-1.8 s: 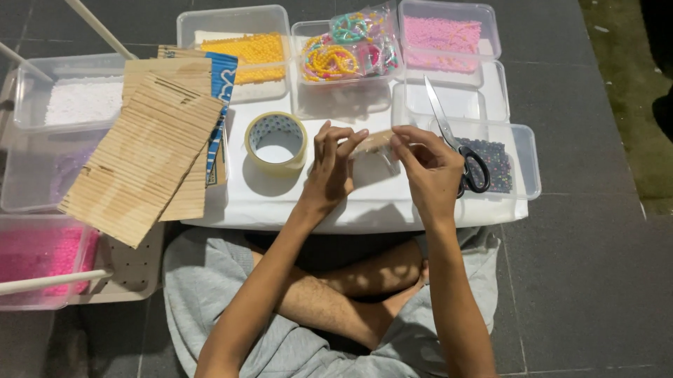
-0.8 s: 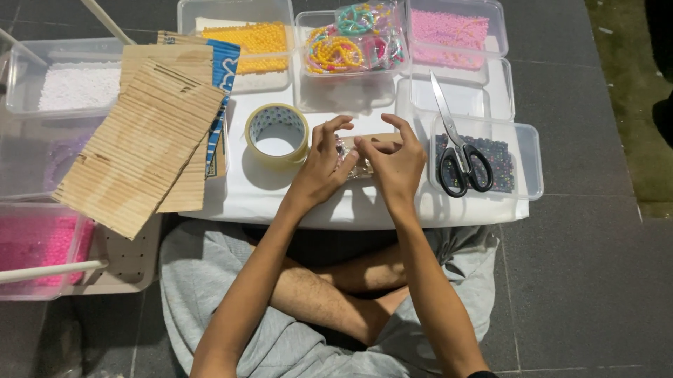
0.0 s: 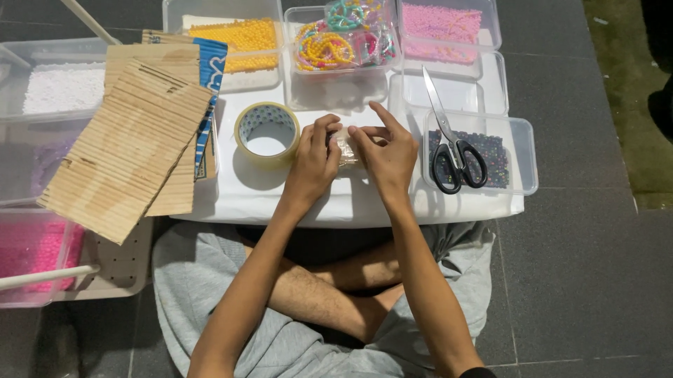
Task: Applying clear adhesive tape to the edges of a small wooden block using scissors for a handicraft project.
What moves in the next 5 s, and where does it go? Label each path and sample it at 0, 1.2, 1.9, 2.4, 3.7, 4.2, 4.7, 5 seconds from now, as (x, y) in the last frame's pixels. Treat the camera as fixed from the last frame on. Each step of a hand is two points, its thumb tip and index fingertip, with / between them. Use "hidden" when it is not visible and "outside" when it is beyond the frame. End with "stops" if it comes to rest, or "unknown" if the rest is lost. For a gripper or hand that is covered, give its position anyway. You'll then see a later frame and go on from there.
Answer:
small brown cardboard-wrapped block: (364, 146) (359, 139) (363, 129) stops
roll of clear adhesive tape: (267, 134) (267, 134) (302, 95) (293, 135) (299, 145) stops
left hand: (333, 143)/(338, 121) (349, 144)/(356, 131) (312, 125)/(313, 127) (271, 112)/(267, 92) (294, 125)/(302, 126) (303, 133)/(309, 131) (308, 130)/(314, 128) (313, 140)/(320, 139)
right hand: (350, 130)/(369, 103) (351, 143)/(348, 123) (341, 126)/(340, 108) (309, 165)/(309, 154) (298, 172)/(310, 187) (297, 163)/(309, 185) (297, 162)/(309, 183) (303, 163)/(313, 182)

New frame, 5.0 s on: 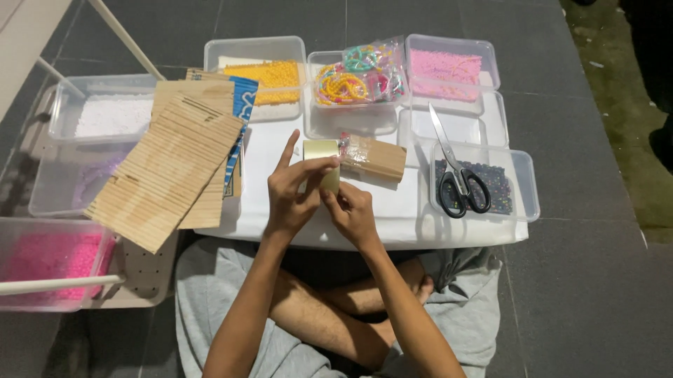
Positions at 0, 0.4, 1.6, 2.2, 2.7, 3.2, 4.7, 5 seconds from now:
roll of clear adhesive tape: (321, 167) (328, 173) (333, 174) (333, 172) (333, 174) (334, 178) (334, 177) (336, 185)
left hand: (331, 167)/(338, 166) (338, 170)/(347, 168) (338, 169)/(347, 156) (345, 172)/(356, 168) (342, 159)/(347, 147) (346, 175)/(351, 154) (352, 148)/(346, 142) (352, 149)/(348, 141)
right hand: (320, 187)/(328, 205) (325, 188)/(333, 207) (332, 186)/(337, 209) (337, 184)/(340, 204) (331, 186)/(336, 206) (331, 189)/(334, 207) (455, 190)/(468, 156) (457, 184)/(466, 147)

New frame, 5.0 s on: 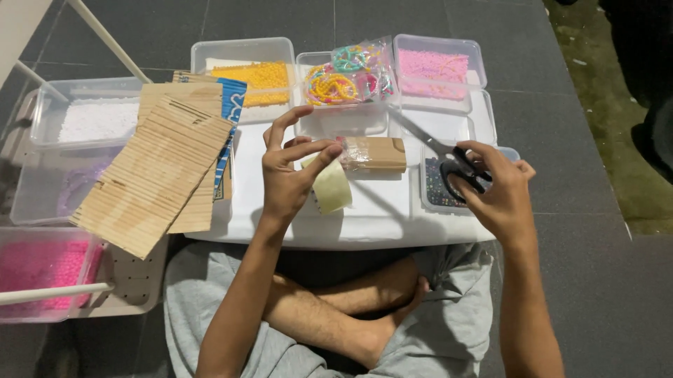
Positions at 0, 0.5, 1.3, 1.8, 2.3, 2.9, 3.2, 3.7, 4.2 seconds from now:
roll of clear adhesive tape: (329, 186) (321, 182) (323, 184) (322, 183) (319, 188) (318, 164) (320, 162) (312, 174) (273, 158)
black-handled scissors: (443, 151) (405, 173) (396, 169) (395, 170) (387, 171) (378, 161) (381, 166) (393, 171) (430, 166)
left hand: (344, 149)/(340, 141) (342, 147)/(338, 138) (334, 142)/(342, 137) (342, 149)/(342, 141) (331, 147)/(333, 141) (308, 154)/(291, 120) (297, 145)/(280, 116) (270, 142)/(250, 112) (313, 151)/(296, 117)
right hand: (449, 181)/(457, 144) (417, 220)/(422, 163) (403, 212)/(408, 162) (406, 200)/(404, 162) (391, 216)/(391, 162) (392, 180)/(380, 153) (380, 202)/(386, 158) (399, 214)/(404, 165) (441, 206)/(447, 166)

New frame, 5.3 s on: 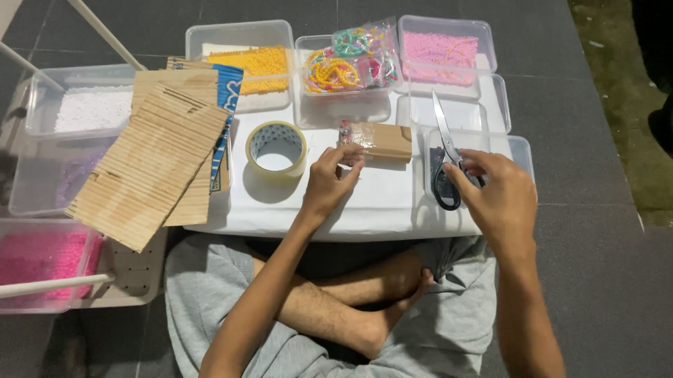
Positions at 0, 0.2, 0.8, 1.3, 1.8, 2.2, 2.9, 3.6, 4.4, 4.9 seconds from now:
left hand: (363, 164)/(362, 151) (360, 168)/(363, 140) (362, 184)/(369, 133) (361, 151)/(365, 139) (352, 150)/(331, 128) (349, 163)/(339, 164) (351, 158)/(326, 146) (363, 162)/(359, 156) (365, 147)/(360, 130) (360, 150)/(360, 147)
right hand: (449, 171)/(465, 156) (383, 168)/(391, 153) (360, 147)/(359, 149) (362, 157)/(362, 158) (383, 158)/(371, 159) (363, 169)/(364, 162) (358, 163)/(364, 162) (362, 161)/(357, 166) (362, 165)/(358, 175) (359, 161)/(358, 164)

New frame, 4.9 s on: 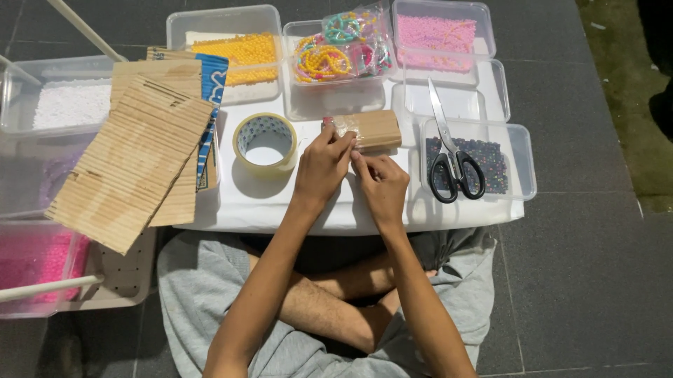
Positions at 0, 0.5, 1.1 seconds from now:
left hand: (355, 144)/(355, 140) (349, 153)/(362, 125) (353, 170)/(368, 135)

